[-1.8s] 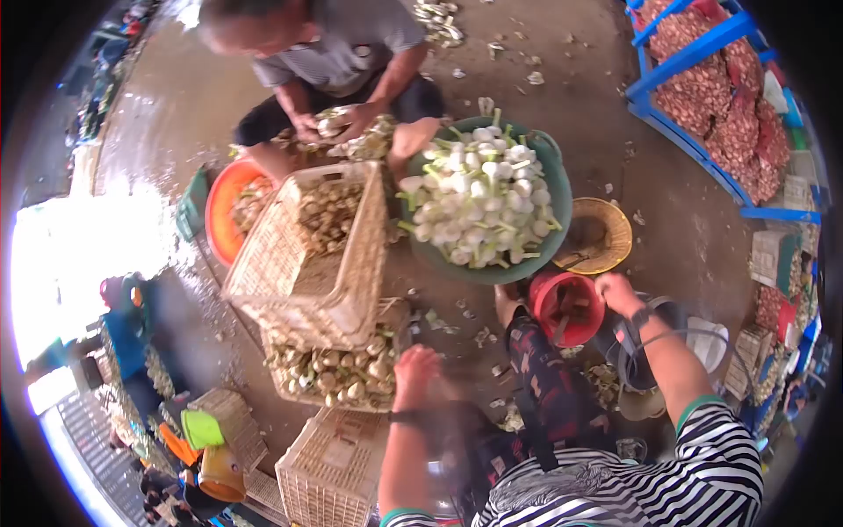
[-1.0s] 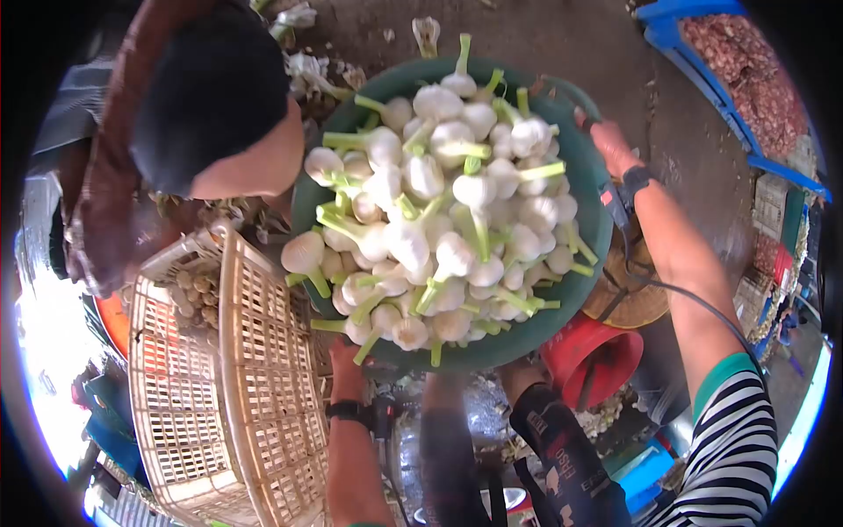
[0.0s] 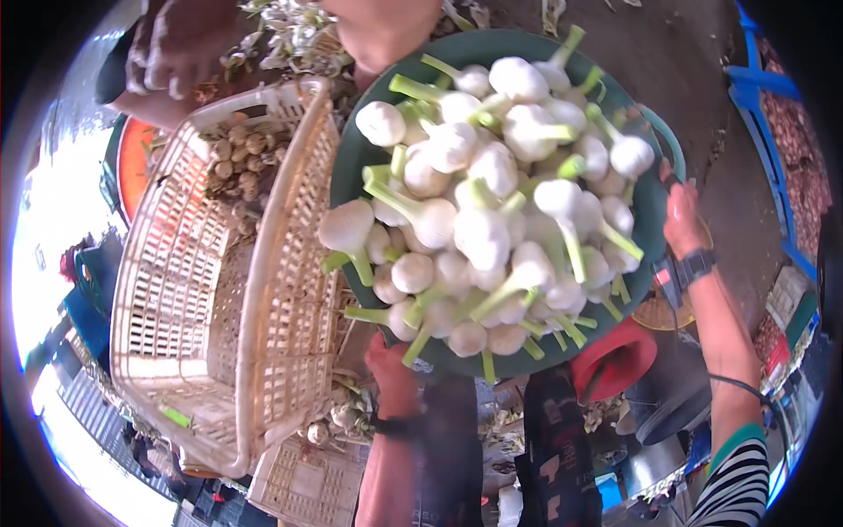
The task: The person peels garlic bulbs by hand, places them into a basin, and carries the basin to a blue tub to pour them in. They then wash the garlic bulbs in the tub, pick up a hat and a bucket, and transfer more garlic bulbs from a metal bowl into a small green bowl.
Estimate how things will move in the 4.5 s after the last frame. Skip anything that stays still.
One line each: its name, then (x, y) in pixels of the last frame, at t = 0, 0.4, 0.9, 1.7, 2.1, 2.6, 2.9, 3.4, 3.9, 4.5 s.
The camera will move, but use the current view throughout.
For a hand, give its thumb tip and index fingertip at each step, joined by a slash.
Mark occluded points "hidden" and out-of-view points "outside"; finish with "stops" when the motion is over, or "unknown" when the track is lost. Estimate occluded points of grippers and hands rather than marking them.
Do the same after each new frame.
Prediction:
large teal plastic basin: (501, 203) (524, 261) (521, 382) outside outside outside outside outside (421, 512) (423, 477)
pile of peeled garlic bulbs: (490, 204) (509, 254) (532, 338) (453, 522) (441, 518) (432, 510) (427, 505) (426, 487) (424, 470) (428, 430)
left hand: (410, 342)/(405, 333) (399, 430)/(393, 418) outside outside outside outside outside outside (466, 507)/(464, 502) (466, 483)/(468, 478)
right hand: (671, 181)/(659, 169) (726, 245)/(717, 223) (803, 360)/(811, 337) unknown

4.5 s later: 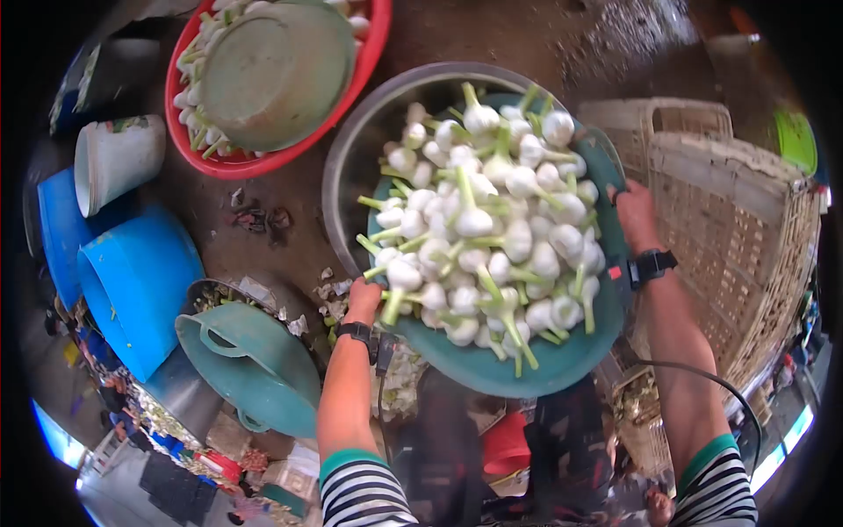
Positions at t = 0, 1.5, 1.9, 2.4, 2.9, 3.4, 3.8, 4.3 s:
large teal plastic basin: (501, 257) (550, 251) (552, 263) (572, 257) (600, 301) (584, 388) (508, 415) (505, 435)
pile of peeled garlic bulbs: (485, 224) (491, 207) (481, 208) (485, 205) (478, 221) (485, 198) stops
left hand: (381, 277)/(381, 272) (483, 420)/(496, 405) (485, 420)/(493, 403) (469, 373)/(462, 355) (462, 421)/(457, 394) (421, 453)/(423, 420) (376, 511)/(339, 437) outside
right hand: (610, 182)/(612, 182) (568, 166)/(574, 165) (570, 390)/(514, 371) (548, 447)/(563, 443) outside outside outside outside

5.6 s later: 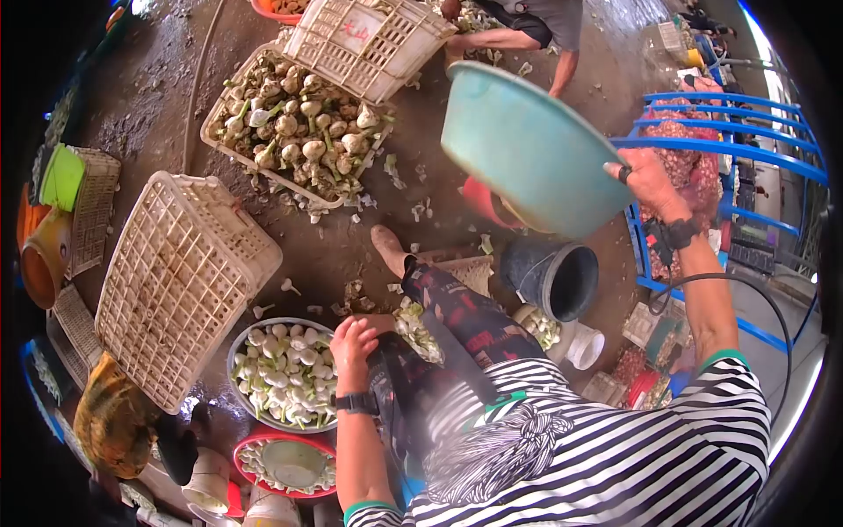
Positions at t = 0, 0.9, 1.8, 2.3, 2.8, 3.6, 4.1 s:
large teal plastic basin: (533, 152) (542, 106) (459, 108) (501, 98) stops
woven straw hat: hidden (527, 195) (527, 195) (529, 188) (476, 188) (368, 277) (361, 304)
small red bucket: (485, 202) (485, 202) (485, 202) (485, 202) (485, 202) (504, 197) (455, 206)
left hand: (354, 323)/(353, 316) (349, 338)/(349, 334) (353, 319)/(349, 319) (370, 288)/(365, 289) (420, 240)/(413, 244) (364, 330)/(356, 334) (358, 369)/(351, 365)
right hand: (608, 168)/(619, 169) (606, 59)/(608, 63) (523, 79)/(520, 80) (530, 221)/(526, 225) (517, 230)/(515, 227) (501, 220)/(496, 222) (490, 227)/(485, 223)

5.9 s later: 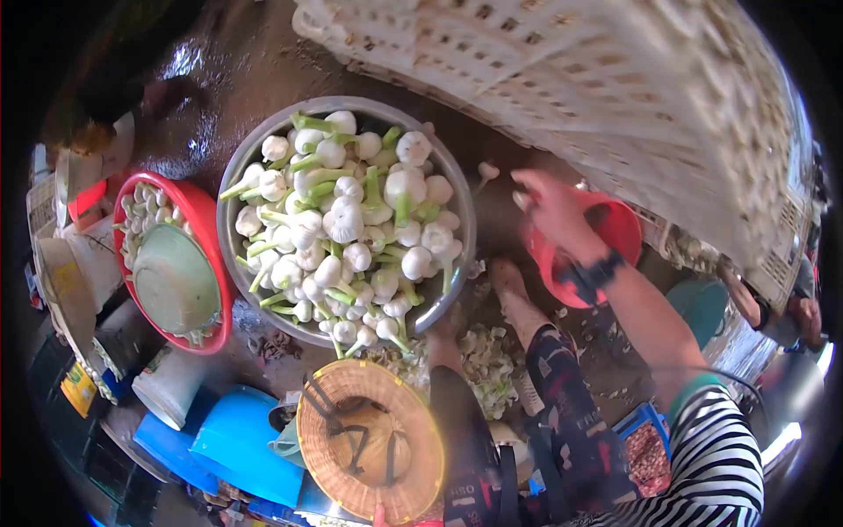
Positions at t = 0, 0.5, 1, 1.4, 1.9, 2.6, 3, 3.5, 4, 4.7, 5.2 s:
woven straw hat: (370, 441) (369, 439) (368, 438) (367, 436) (362, 437) (351, 466) (348, 508) (295, 500) (237, 498) (194, 484) (169, 463)
small red bucket: (586, 248) (586, 248) (586, 248) (586, 248) (586, 248) (605, 276) (663, 328) (638, 356) (401, 396) (179, 385) (87, 417)
handful of garlic bulbs: (487, 173) (485, 200) (483, 226) (481, 246) hidden hidden hidden hidden hidden hidden hidden

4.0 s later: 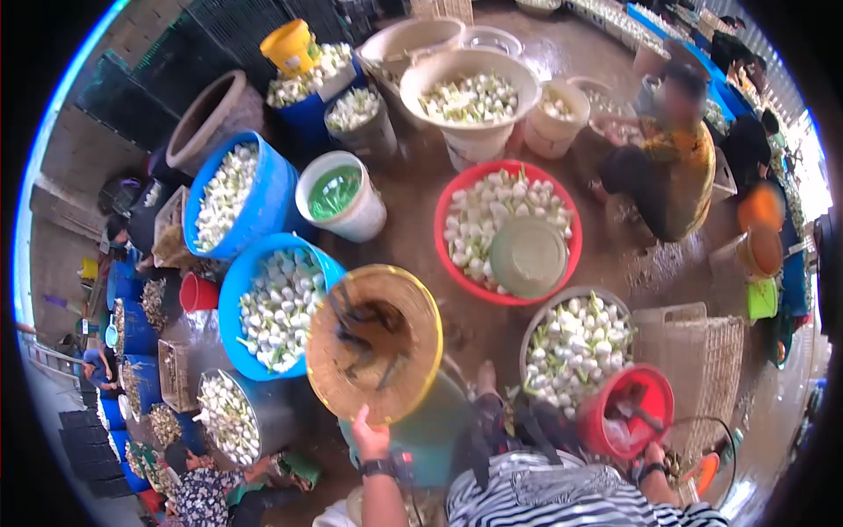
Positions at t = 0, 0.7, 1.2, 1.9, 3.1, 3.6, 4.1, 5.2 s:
woven straw hat: (374, 344) (348, 260) (323, 199) (286, 133) (374, 6) (409, 33) stops
small red bucket: (627, 411) (609, 333) (547, 204) (386, 14) outside outside outside hidden
left hand: (367, 406)/(364, 395) (337, 323)/(335, 314) (305, 244)/(311, 241) (265, 160)/(271, 162) (353, 17)/(356, 9) (378, 46)/(380, 41) (337, 114)/(341, 114) (414, 191)/(419, 192)
right hand: (642, 451)/(642, 452) (635, 360)/(633, 364) (595, 236)/(588, 234) outside (413, 22)/(410, 24) (417, 45)/(417, 46) (423, 106)/(426, 110) (430, 350)/(430, 352)

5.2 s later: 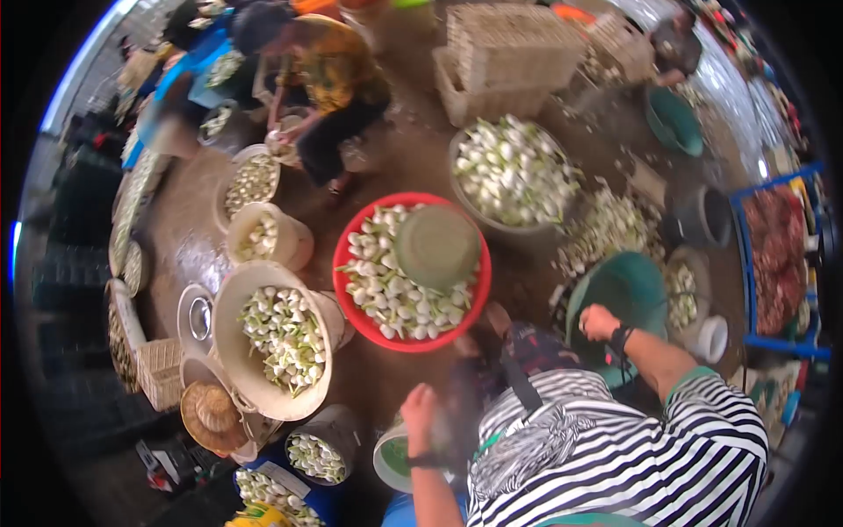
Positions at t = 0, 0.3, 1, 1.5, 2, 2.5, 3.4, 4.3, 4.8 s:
small pale green bowl: (437, 246) (437, 246) (437, 246) (437, 246) (437, 246) (435, 260) (431, 244) (461, 248) (460, 246)
peeled garlic bulb with stalk: hidden hidden hidden hidden hidden (467, 160) (501, 176) (456, 203) (456, 203)
left hand: (430, 393)/(426, 386) (433, 339)/(428, 334) (519, 209)/(515, 213) (479, 239)/(476, 244) (448, 258)/(437, 271) (441, 290)/(440, 282) (468, 245)/(469, 248) (493, 244)/(492, 247) (493, 245)/(491, 247)
right hand: (584, 329)/(584, 329) (611, 338)/(605, 338) (645, 205)/(639, 204) (614, 181)/(610, 183) (471, 193)/(465, 190) (449, 208)/(443, 210) (499, 172)/(489, 167) (507, 153)/(500, 150) (502, 162)/(494, 162)

